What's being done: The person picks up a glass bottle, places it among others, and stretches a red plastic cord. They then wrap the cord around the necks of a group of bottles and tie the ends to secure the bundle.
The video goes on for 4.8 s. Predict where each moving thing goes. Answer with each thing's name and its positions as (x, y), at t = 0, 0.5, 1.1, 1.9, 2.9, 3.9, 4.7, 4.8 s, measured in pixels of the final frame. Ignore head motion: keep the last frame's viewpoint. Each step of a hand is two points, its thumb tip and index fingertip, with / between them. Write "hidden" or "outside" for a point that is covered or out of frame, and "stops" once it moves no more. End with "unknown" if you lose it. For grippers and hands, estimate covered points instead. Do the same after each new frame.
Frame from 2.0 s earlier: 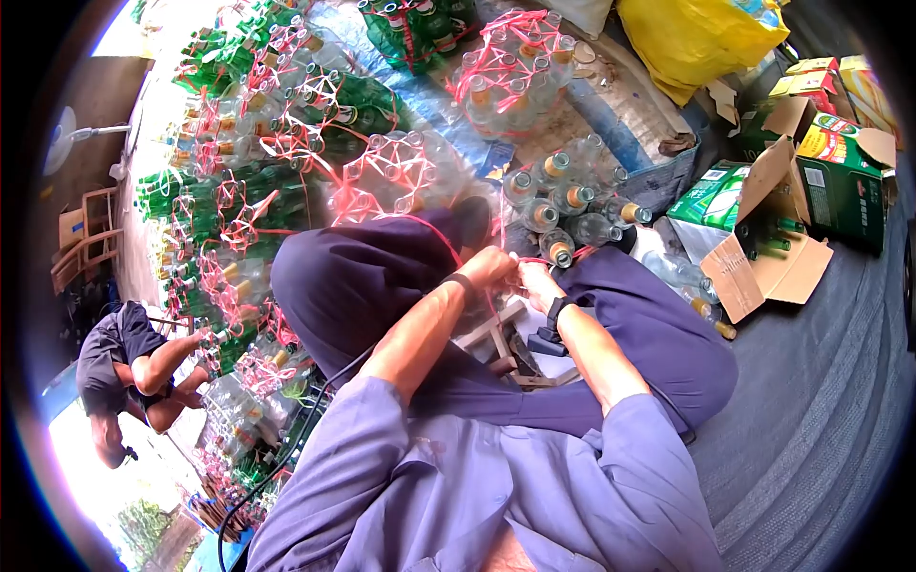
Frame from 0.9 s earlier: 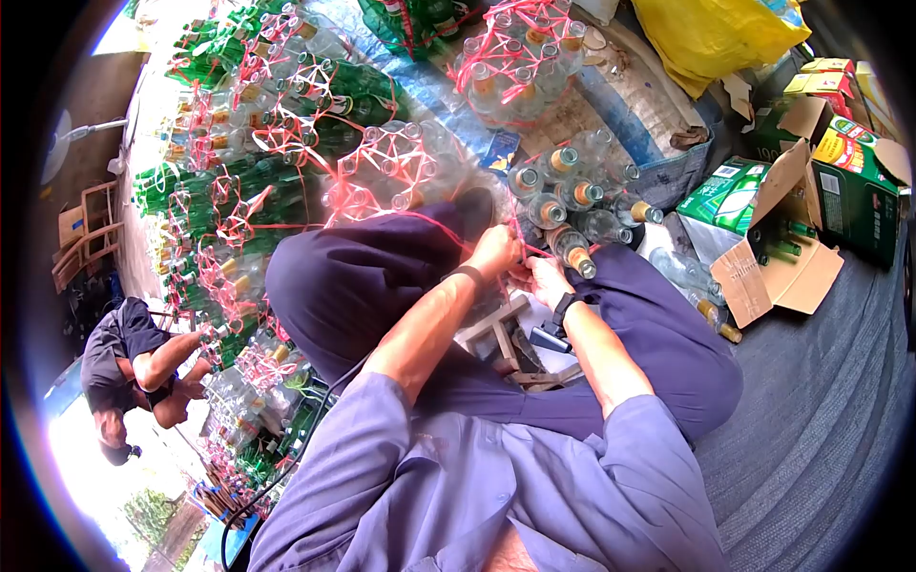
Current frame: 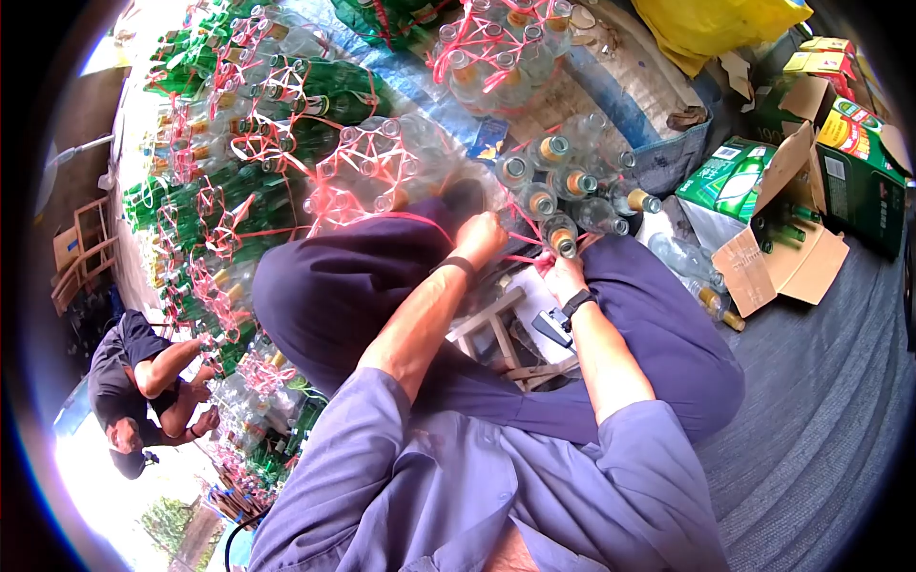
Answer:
left hand: (504, 224)/(495, 229) (502, 233)/(497, 237) (523, 252)/(519, 250) (524, 239)/(523, 239) (519, 248)/(520, 251) (510, 248)/(505, 253) (530, 239)/(526, 233) (532, 239)/(526, 233)
right hand: (550, 241)/(551, 244) (573, 230)/(558, 239) (563, 237)/(557, 238) (535, 253)/(528, 266) (539, 246)/(536, 260) (541, 250)/(538, 256) (532, 247)/(535, 254) (532, 247)/(536, 255)

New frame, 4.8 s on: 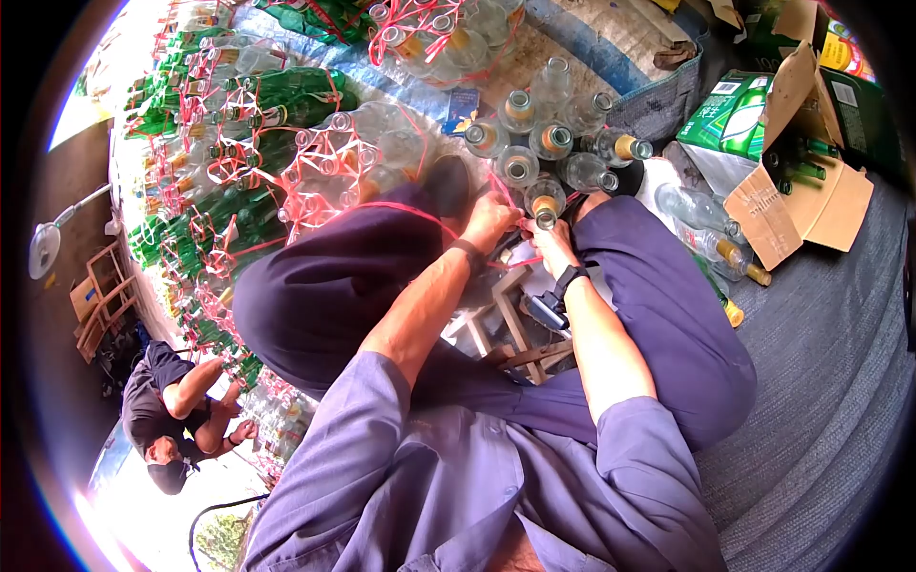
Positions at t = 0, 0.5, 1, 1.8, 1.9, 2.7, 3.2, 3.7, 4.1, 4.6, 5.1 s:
red plastic cord: (518, 225) (519, 223) (519, 219) (519, 219) (518, 219) (516, 213) (504, 207) (488, 208) (488, 230) (505, 232) (510, 234)
left hand: (521, 209)/(515, 202) (519, 211)/(516, 201) (511, 209)/(510, 203) (518, 204)/(519, 206) (517, 204)/(520, 207) (492, 177)/(501, 186) (460, 159)/(469, 165) (432, 154)/(437, 158) (466, 178)/(451, 163) (515, 209)/(521, 193) (518, 203)/(516, 191)
right hand: (522, 217)/(528, 225) (526, 217)/(525, 221) (528, 215)/(527, 218) (525, 217)/(529, 222) (526, 217)/(529, 222) (543, 215)/(540, 219) (558, 216)/(559, 220) (558, 214)/(561, 223) (555, 214)/(557, 222) (554, 219)/(559, 227) (548, 219)/(548, 228)

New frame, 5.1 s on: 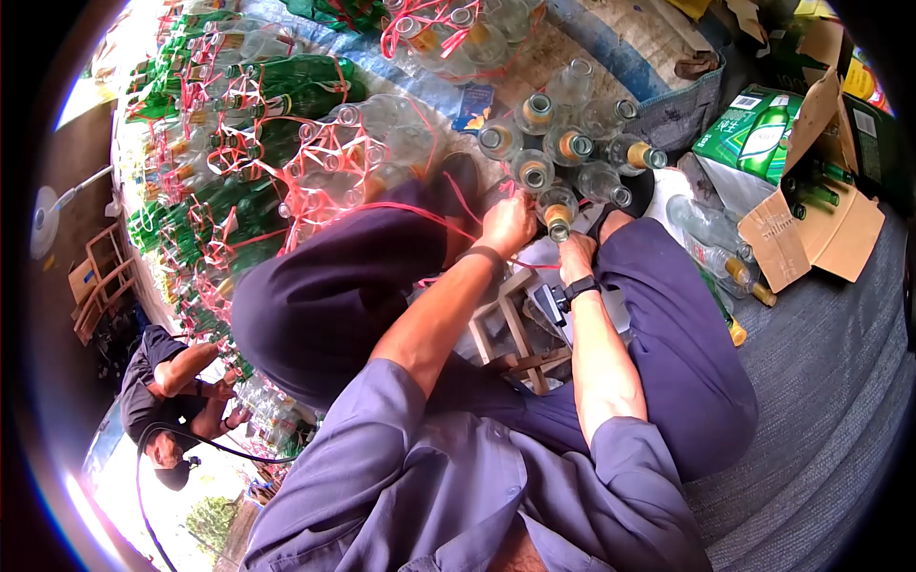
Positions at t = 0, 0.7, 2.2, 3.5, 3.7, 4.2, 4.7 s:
red plastic cord: (518, 237) (528, 231) (528, 235) (530, 228) (530, 233) (536, 229) (535, 223)
left hand: (528, 208)/(527, 195) (523, 226)/(524, 226) (528, 193)/(527, 199) (527, 197)/(528, 202) (516, 205)/(520, 204) (535, 209)/(535, 213) (537, 213)/(536, 215)
right hand: (557, 224)/(556, 233) (540, 225)/(543, 231) (566, 219)/(566, 226) (566, 206)/(568, 198) (561, 212)/(565, 205) (565, 211)/(562, 209) (568, 209)/(573, 213)

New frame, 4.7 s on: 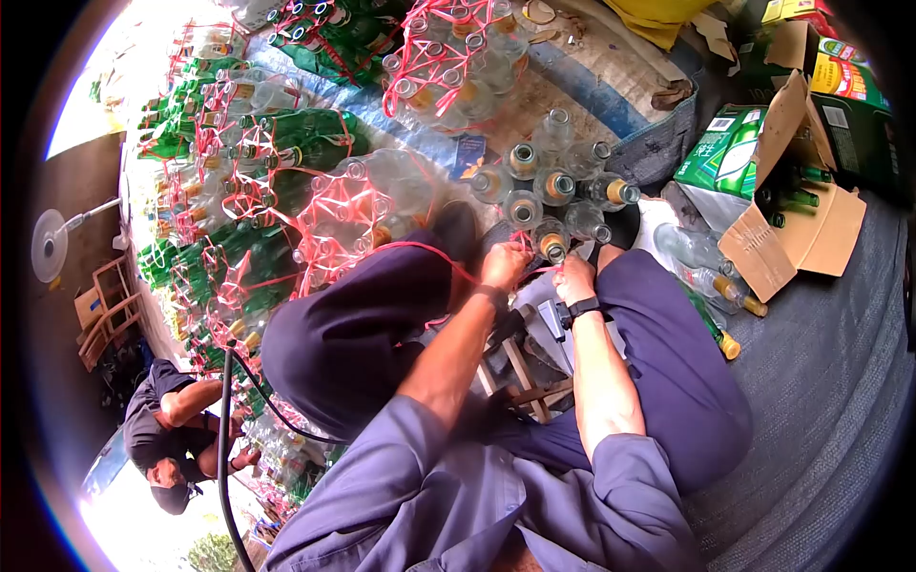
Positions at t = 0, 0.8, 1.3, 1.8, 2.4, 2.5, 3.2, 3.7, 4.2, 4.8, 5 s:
right hand: (560, 247)/(565, 251) (542, 268)/(538, 275) (536, 264)/(528, 270) (544, 262)/(542, 268) (545, 263)/(544, 266) (546, 261)/(546, 265) (544, 256)/(543, 257) (545, 254)/(545, 260) stops

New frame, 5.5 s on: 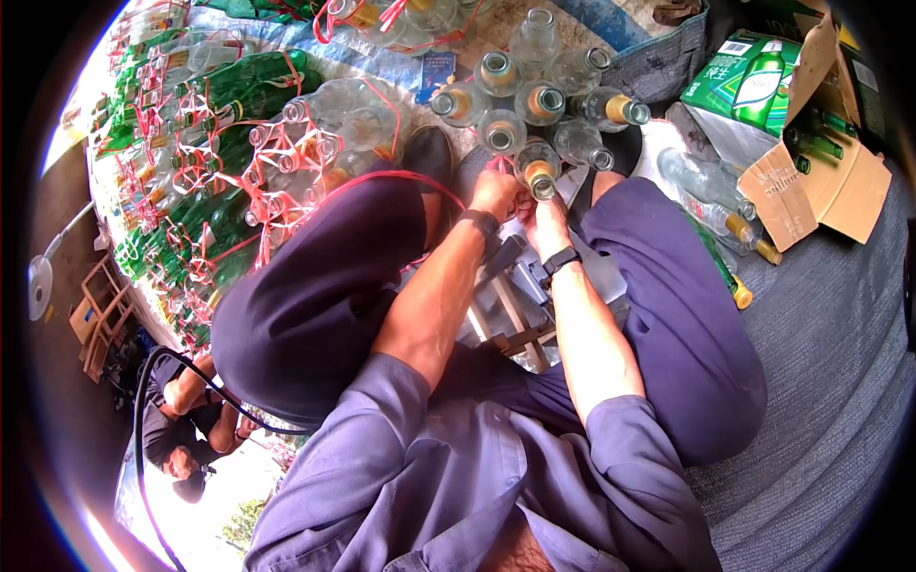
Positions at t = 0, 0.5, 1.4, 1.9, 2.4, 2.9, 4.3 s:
red plastic cord: (521, 202) (515, 196) (495, 184) (506, 170) (492, 212) (481, 248) (516, 382)
left hand: (527, 184)/(522, 191) (512, 176)/(512, 180) (479, 145)/(477, 147) (483, 159)/(480, 164) (489, 199)/(488, 205) (444, 286)/(448, 271) (440, 451)/(457, 420)
right hand: (532, 183)/(534, 182) (536, 182)/(537, 181) (552, 183)/(546, 180) (547, 186)/(542, 182) (501, 187)/(487, 193) (506, 187)/(493, 193) (547, 218)/(533, 217)

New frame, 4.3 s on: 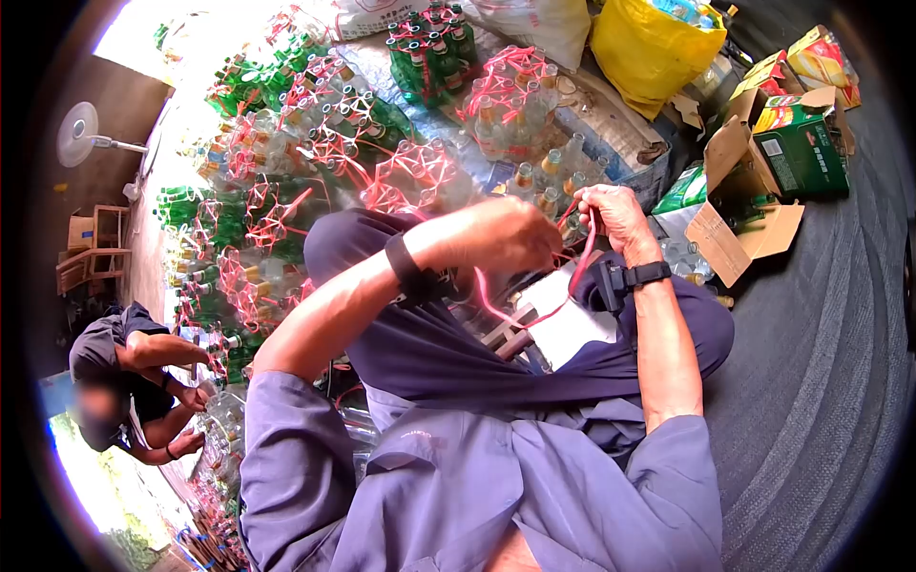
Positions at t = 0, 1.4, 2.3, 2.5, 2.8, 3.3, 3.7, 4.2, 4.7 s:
red plastic cord: (572, 265) (561, 244) (561, 255) (562, 265) (560, 261) (541, 268) (546, 257) (549, 246) (558, 237)
left hand: (546, 249)/(555, 238) (569, 213)/(578, 212) (583, 220)/(571, 213) (583, 220)/(570, 216) (578, 220)/(571, 214) (573, 218)/(567, 209) (568, 221)/(563, 211) (547, 233)/(538, 225) (546, 236)/(539, 222)
right hand: (586, 190)/(580, 193) (568, 236)/(571, 247) (571, 247)/(570, 252) (585, 272)/(584, 273) (561, 300)/(567, 294) (520, 288)/(522, 289) (508, 281)/(508, 284) (526, 266)/(523, 263) (550, 234)/(555, 239)

